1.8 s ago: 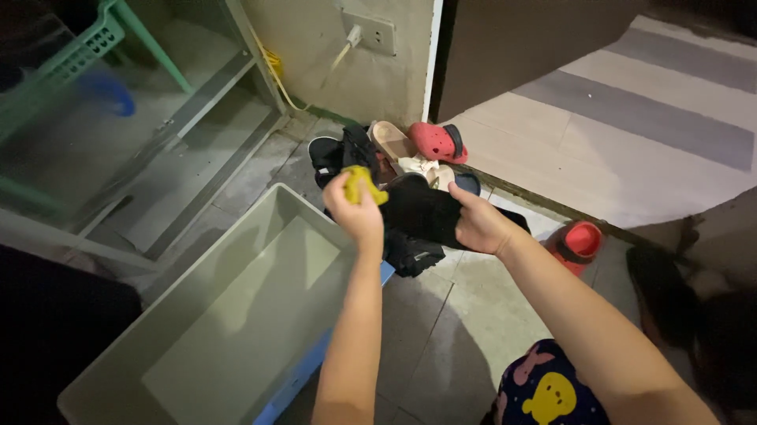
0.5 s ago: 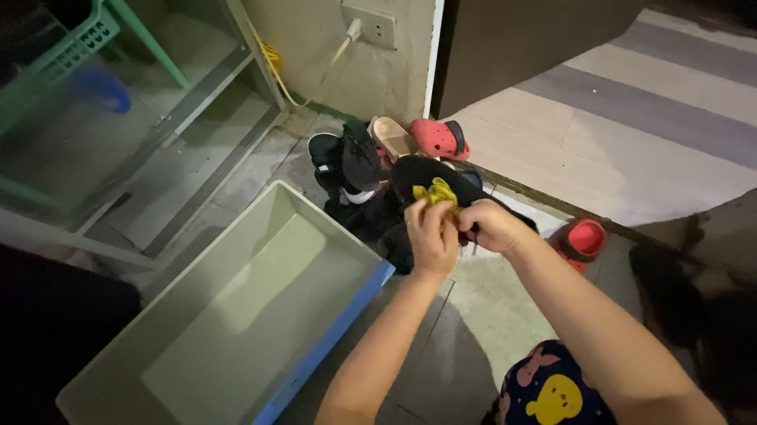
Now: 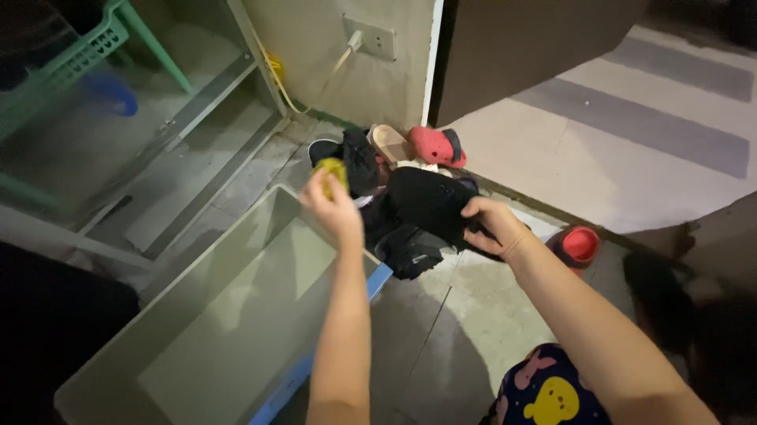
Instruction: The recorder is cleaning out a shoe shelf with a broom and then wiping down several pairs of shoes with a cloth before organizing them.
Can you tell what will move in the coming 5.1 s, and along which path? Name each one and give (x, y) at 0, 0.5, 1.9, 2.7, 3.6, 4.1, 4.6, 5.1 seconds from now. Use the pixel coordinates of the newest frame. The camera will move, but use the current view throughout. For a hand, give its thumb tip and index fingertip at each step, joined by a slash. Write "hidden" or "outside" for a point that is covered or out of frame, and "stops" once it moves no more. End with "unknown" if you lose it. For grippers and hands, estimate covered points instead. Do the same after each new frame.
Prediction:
yellow cloth: (332, 175) (469, 221) (331, 292) (328, 266) (363, 225) (356, 233) (370, 234) (395, 233)
black sneaker with pink insole label: (435, 205) (455, 170) (317, 230) (329, 279) (302, 268) stops
black sneaker with pink insole label: (360, 159) (360, 159) (360, 159) (360, 159) (357, 154) (410, 196) (427, 193) (440, 199)
left hand: (333, 177)/(326, 171) (472, 239)/(467, 225) (329, 258)/(313, 258) (320, 241)/(314, 244) (353, 186)/(346, 183) (358, 203)/(364, 178) (375, 199)/(380, 175) (396, 199)/(402, 177)
right hand: (468, 210)/(471, 218) (497, 161)/(467, 162) (404, 207)/(402, 202) (399, 223)/(396, 222) (429, 210)/(425, 197) (433, 205)/(431, 187) (450, 200)/(451, 196) (461, 188)/(463, 197)

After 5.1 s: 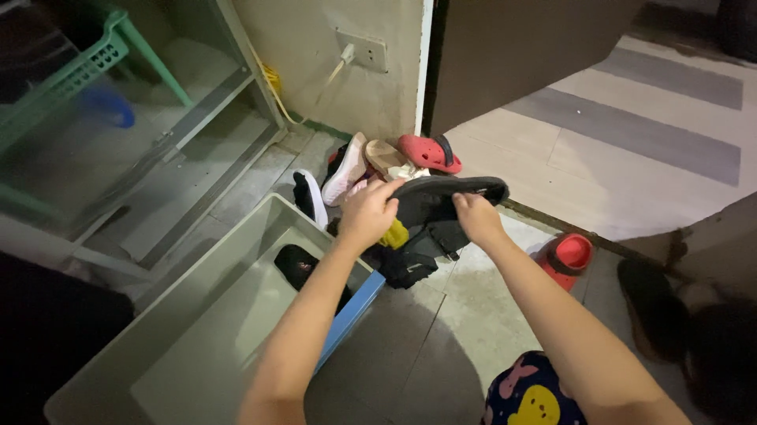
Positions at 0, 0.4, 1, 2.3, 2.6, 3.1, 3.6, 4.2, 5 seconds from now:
yellow cloth: (394, 234) (400, 237) (397, 240) (401, 231) (397, 230) (392, 231) (388, 224) (447, 199) (417, 197)
black sneaker with pink insole label: (438, 201) (445, 200) (454, 199) (446, 196) (445, 195) (438, 199) (439, 204) (489, 216) (449, 208)
left hand: (395, 201)/(401, 181) (402, 204)/(405, 183) (402, 207)/(406, 185) (404, 197)/(405, 183) (399, 194)/(399, 182) (396, 195)/(398, 182) (393, 190)/(393, 180) (437, 187)/(430, 188) (406, 195)/(401, 197)
right hand: (457, 194)/(458, 203) (471, 206)/(472, 198) (465, 207)/(476, 208) (462, 187)/(465, 193) (450, 194)/(447, 196) (458, 193)/(449, 197) (452, 196)/(438, 198) (477, 170)/(429, 177) (474, 174)/(422, 185)

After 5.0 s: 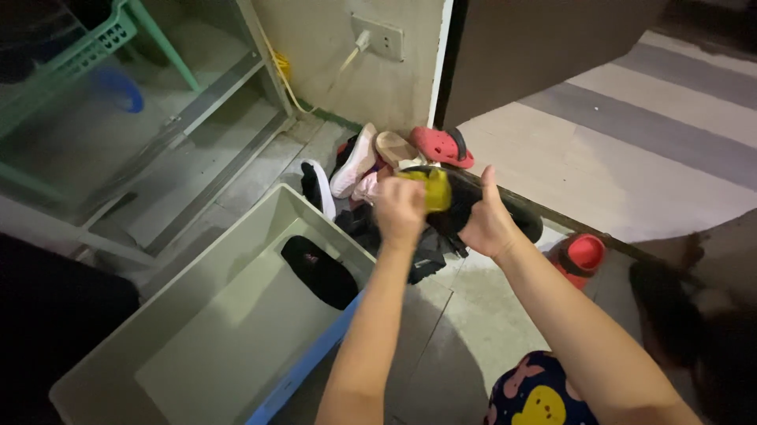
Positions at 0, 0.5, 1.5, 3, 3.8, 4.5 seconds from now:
yellow cloth: (429, 189) (414, 171) (401, 185) (441, 179) (397, 172) (381, 189)
black sneaker with pink insole label: (466, 203) (464, 203) (477, 198) (431, 183) (440, 193) (425, 204)
left hand: (417, 186)/(412, 188) (424, 182)/(415, 169) (388, 168)/(389, 167) (457, 198)/(449, 197) (401, 171)/(390, 168) (385, 181)/(374, 182)
right hand: (491, 166)/(434, 176) (482, 171)/(431, 183) (442, 218)/(438, 224) (481, 168)/(435, 183) (475, 166)/(428, 171) (459, 181)/(419, 191)

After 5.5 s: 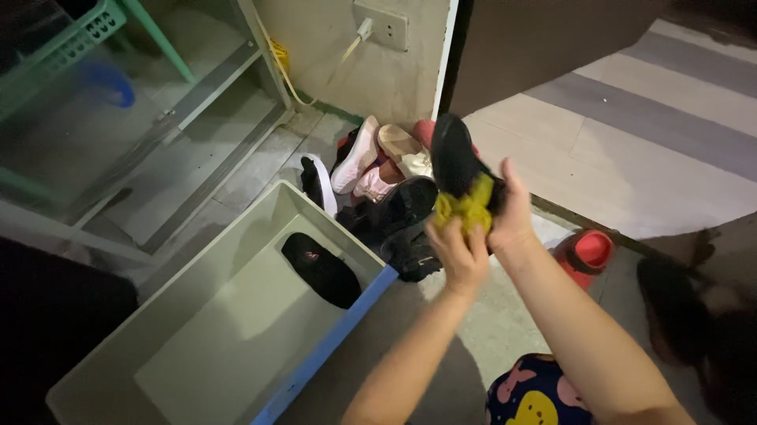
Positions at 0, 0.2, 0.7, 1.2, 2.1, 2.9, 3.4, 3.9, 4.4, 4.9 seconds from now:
yellow cloth: (464, 208) (473, 240) (475, 247) (419, 218) (416, 182) (403, 195) (395, 196) (419, 163) (445, 169) (444, 207)
black sneaker with pink insole label: (459, 163) (482, 169) (498, 178) (463, 169) (500, 198) (464, 192) (445, 215) (441, 203) (457, 216) (463, 183)
left hand: (477, 225)/(458, 215) (477, 252)/(466, 241) (455, 233)/(469, 213) (436, 215)/(432, 200) (431, 190)/(419, 190) (386, 188)/(392, 182) (366, 184)/(375, 167) (426, 170)/(416, 164) (454, 181)/(449, 166) (453, 218)/(437, 204)
right hand: (507, 157)/(459, 164) (526, 154)/(482, 152) (547, 157)/(509, 153) (461, 190)/(438, 198) (462, 187)/(444, 201) (461, 188)/(453, 198) (448, 192)/(441, 200) (453, 190)/(429, 188) (454, 188)/(436, 190) (489, 172)/(471, 173)

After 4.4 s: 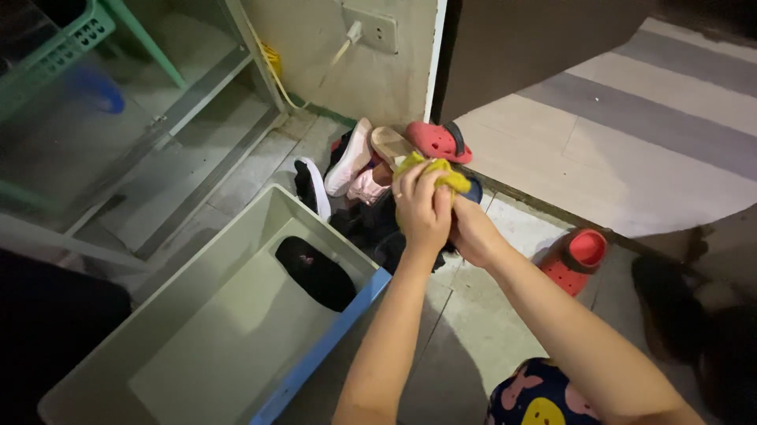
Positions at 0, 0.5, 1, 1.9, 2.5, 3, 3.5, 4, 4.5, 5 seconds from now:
yellow cloth: (438, 172) (437, 209) (435, 254) (408, 326) stops
black sneaker with pink insole label: (450, 218) (455, 186) (480, 177) (379, 229) (276, 297) (309, 283) (322, 278) (317, 274) (318, 254) (318, 254)
left hand: (445, 184)/(440, 170) (445, 221)/(429, 208) (449, 249)/(440, 240) (350, 266)/(337, 254) (255, 289)/(247, 280) (292, 284)/(281, 282) (309, 280)/(292, 270) (302, 257)/(276, 248) (374, 234)/(369, 231) (417, 163)/(403, 139)
right hand: (446, 191)/(428, 194) (480, 175)/(462, 176) (544, 155)/(516, 144) (411, 190)/(388, 184) (311, 266)/(310, 247) (356, 262)/(342, 248) (353, 266)/(338, 252) (351, 267)/(339, 250) (396, 237)/(400, 236) (429, 199)/(430, 175)

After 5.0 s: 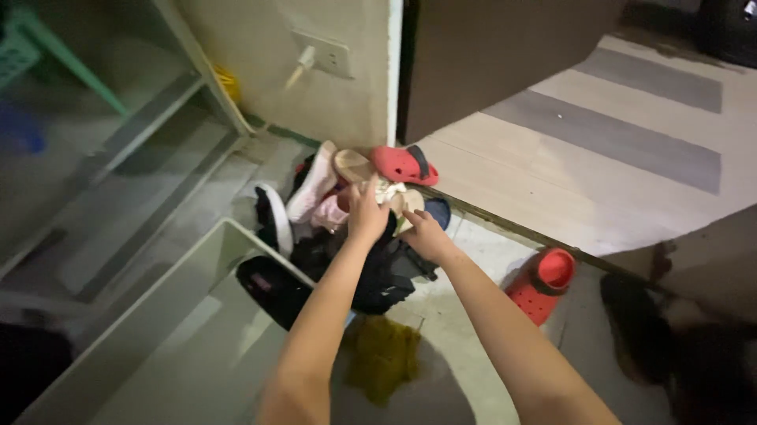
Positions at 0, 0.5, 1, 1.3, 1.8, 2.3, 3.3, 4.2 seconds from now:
yellow cloth: (381, 357) (381, 357) (381, 357) (381, 357) (405, 372) (458, 275) (388, 253) (421, 275)
red clog with black strap: (405, 165) (408, 167) (438, 203) (451, 211) (482, 222) (495, 239) (469, 238) (456, 232)
left hand: (389, 200)/(374, 175) (393, 175)/(381, 172) (401, 211)/(384, 195) (411, 256)/(401, 263) (414, 337)/(409, 332) (443, 280)/(435, 276) (376, 240)/(371, 233) (446, 292)/(426, 283)
right hand: (403, 236)/(404, 210) (425, 209)/(431, 196) (448, 187)/(447, 198) (451, 206)/(449, 205) (483, 223)/(471, 217) (484, 231)/(463, 230) (515, 228)/(459, 216) (513, 220)/(453, 208)

